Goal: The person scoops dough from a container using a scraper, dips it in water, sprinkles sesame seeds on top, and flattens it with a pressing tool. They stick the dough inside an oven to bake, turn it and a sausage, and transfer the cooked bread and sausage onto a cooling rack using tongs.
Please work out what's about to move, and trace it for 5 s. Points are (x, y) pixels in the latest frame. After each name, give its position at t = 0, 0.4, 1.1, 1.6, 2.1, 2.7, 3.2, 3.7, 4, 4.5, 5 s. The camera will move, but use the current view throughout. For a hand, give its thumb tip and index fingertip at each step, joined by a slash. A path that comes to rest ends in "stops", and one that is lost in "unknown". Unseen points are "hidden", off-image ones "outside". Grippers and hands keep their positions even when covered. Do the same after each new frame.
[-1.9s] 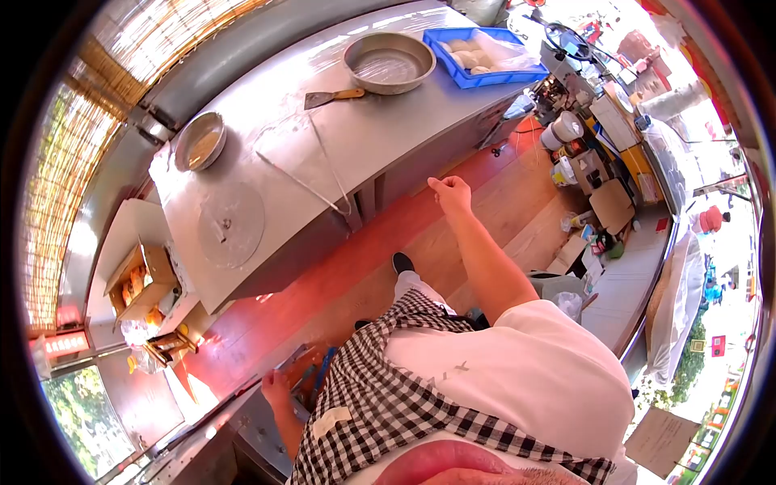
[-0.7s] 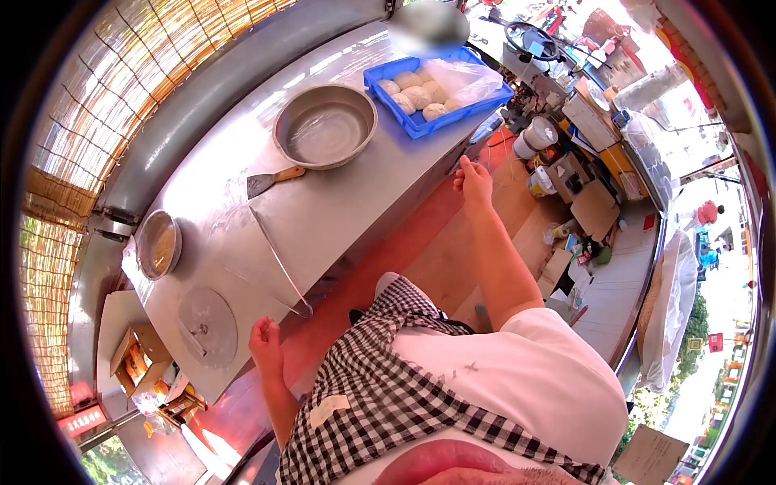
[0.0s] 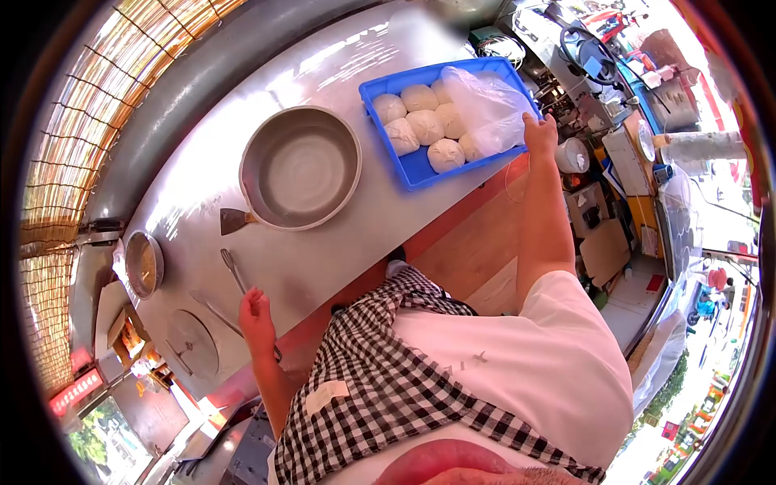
clear plastic sheet: (487, 107) (470, 103) (418, 117) (411, 123) (438, 110) (481, 111) stops
large metal basin: (301, 167) (301, 167) (301, 167) (301, 167) (301, 167) (301, 167) (301, 167) (301, 167) (301, 167) (299, 162) (297, 143)
wooden-handled metal scraper: (242, 219) (242, 219) (242, 219) (242, 219) (240, 217) (216, 239) (301, 184) (302, 158) (313, 162) (405, 117) (461, 104)
left hand: (262, 298)/(256, 289) (273, 286)/(266, 278) (248, 264)/(243, 261) (256, 237)/(253, 235) (265, 216)/(258, 211) (227, 231)/(220, 228) (315, 203)/(309, 194) (299, 180)/(297, 170) (325, 186)/(317, 172) (352, 186)/(345, 181) (364, 133)/(353, 125)
right hand: (525, 115)/(546, 115) (444, 132)/(445, 129) (423, 152)/(428, 152) (355, 176)/(362, 165) (391, 134)/(397, 112) (506, 76)/(515, 72) (354, 136)/(350, 131) (327, 166)/(329, 170) (335, 161)/(334, 170) (427, 125)/(421, 128) (484, 115)/(476, 116)

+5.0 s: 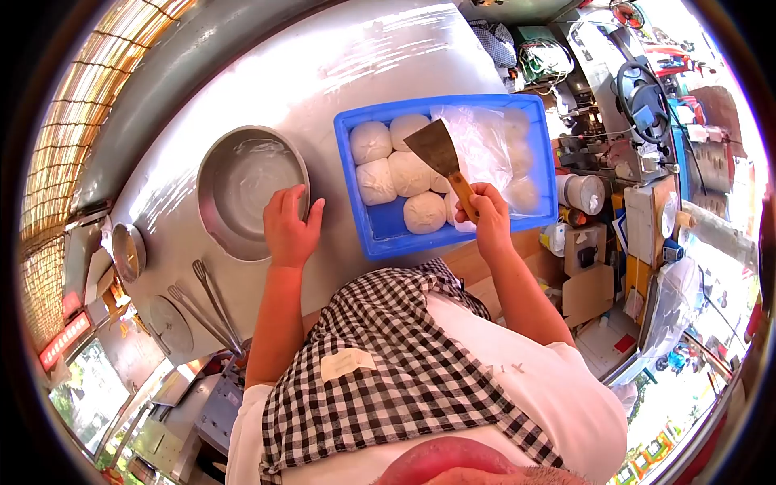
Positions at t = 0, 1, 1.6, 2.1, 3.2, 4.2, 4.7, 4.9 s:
blue plastic dough tray: (446, 172) (463, 170) stops
wooden-handled metal scraper: (451, 172) (437, 203) (412, 194) (430, 144) (381, 169) stops
left hand: (321, 200)/(308, 190) (390, 208)/(388, 208) (386, 211)/(377, 203) (432, 214)/(423, 180) (421, 206)/(412, 180) stops
right hand: (473, 196)/(465, 192) (457, 206)/(459, 198) (423, 190)/(430, 185) (436, 152)/(436, 136) (396, 167)/(392, 158) (399, 169)/(395, 159) stops

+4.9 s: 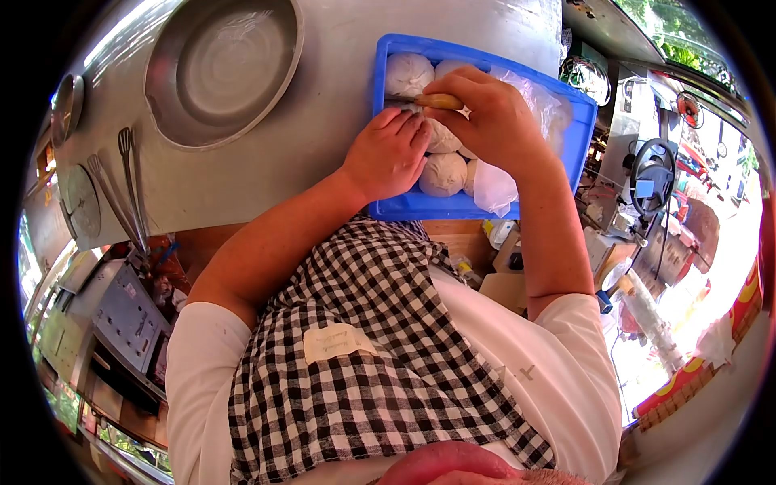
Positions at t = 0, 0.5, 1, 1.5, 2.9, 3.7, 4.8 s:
wooden-handled metal scraper: (420, 101) (418, 106) (446, 114) (488, 145) (476, 139) (471, 131) (479, 158)
white dough ball: (400, 116) (400, 116) (400, 116) (400, 116) (422, 123) (421, 118) (416, 125)
left hand: (421, 157)/(427, 126) (423, 159)/(425, 133) (421, 160)/(428, 130) (413, 168)/(428, 138) (426, 164)/(436, 139) (427, 162)/(444, 137) (420, 161)/(433, 139)
right hand: (437, 109)/(435, 94) (426, 113)/(420, 98) (462, 138)/(466, 121) (502, 145)/(511, 145) (479, 139)/(495, 139) (473, 126)/(480, 128) (485, 157)/(494, 157)

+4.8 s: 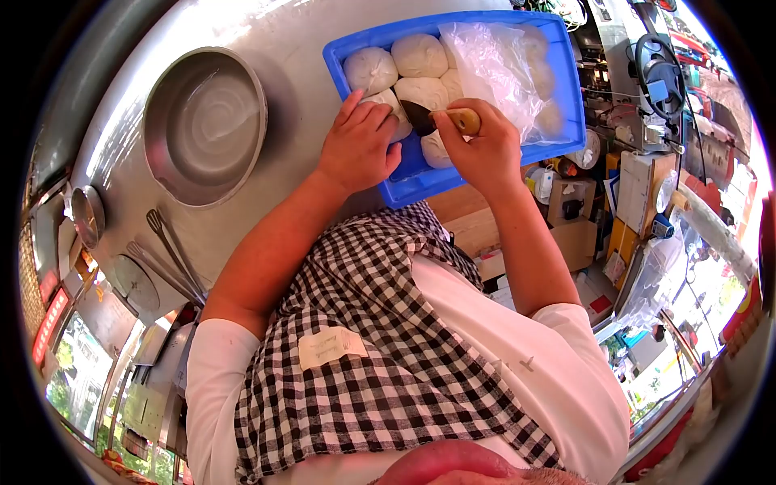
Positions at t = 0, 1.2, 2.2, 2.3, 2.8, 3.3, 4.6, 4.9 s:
wooden-handled metal scraper: (436, 119) (424, 109) (227, 141) (216, 121) (219, 88) (222, 106) (213, 111) (209, 125)
white dough ball: (386, 114) (381, 117) (231, 142) (206, 145) (205, 135) (217, 127) (161, 230) (168, 227)
left hand: (395, 145)/(397, 120) (394, 145)/(396, 120) (191, 143)/(213, 116) (171, 153)/(187, 128) (204, 137)/(183, 125) (203, 129)/(194, 126) (141, 222)/(149, 210) (175, 218)/(157, 220)
right hand: (441, 115)/(452, 111) (435, 99)/(435, 100) (238, 133)/(243, 111) (227, 108)/(238, 92) (218, 71)/(233, 70) (212, 93)/(234, 87) (213, 90)/(232, 74) (206, 103)/(224, 89)

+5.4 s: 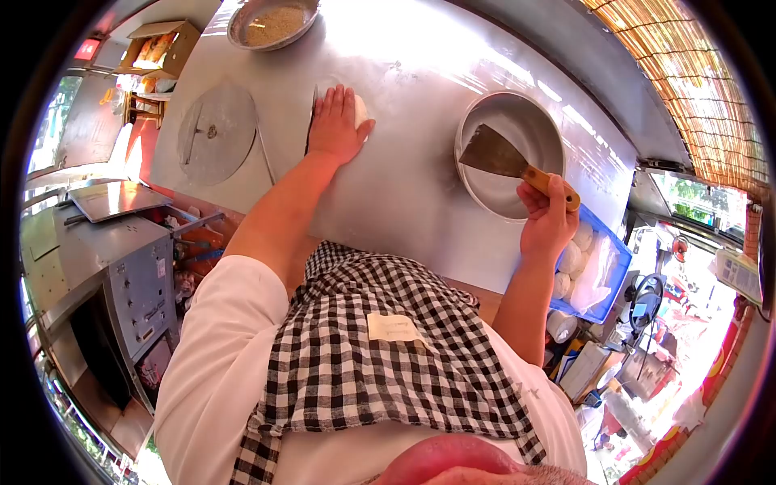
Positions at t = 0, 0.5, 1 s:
wooden-handled metal scraper: (524, 170) (461, 135) (415, 131)
left hand: (370, 121)/(348, 91) (376, 142)/(383, 108) (329, 119)/(329, 95)
right hand: (559, 180)/(553, 176) (480, 146)/(485, 142) (404, 169)/(410, 136)

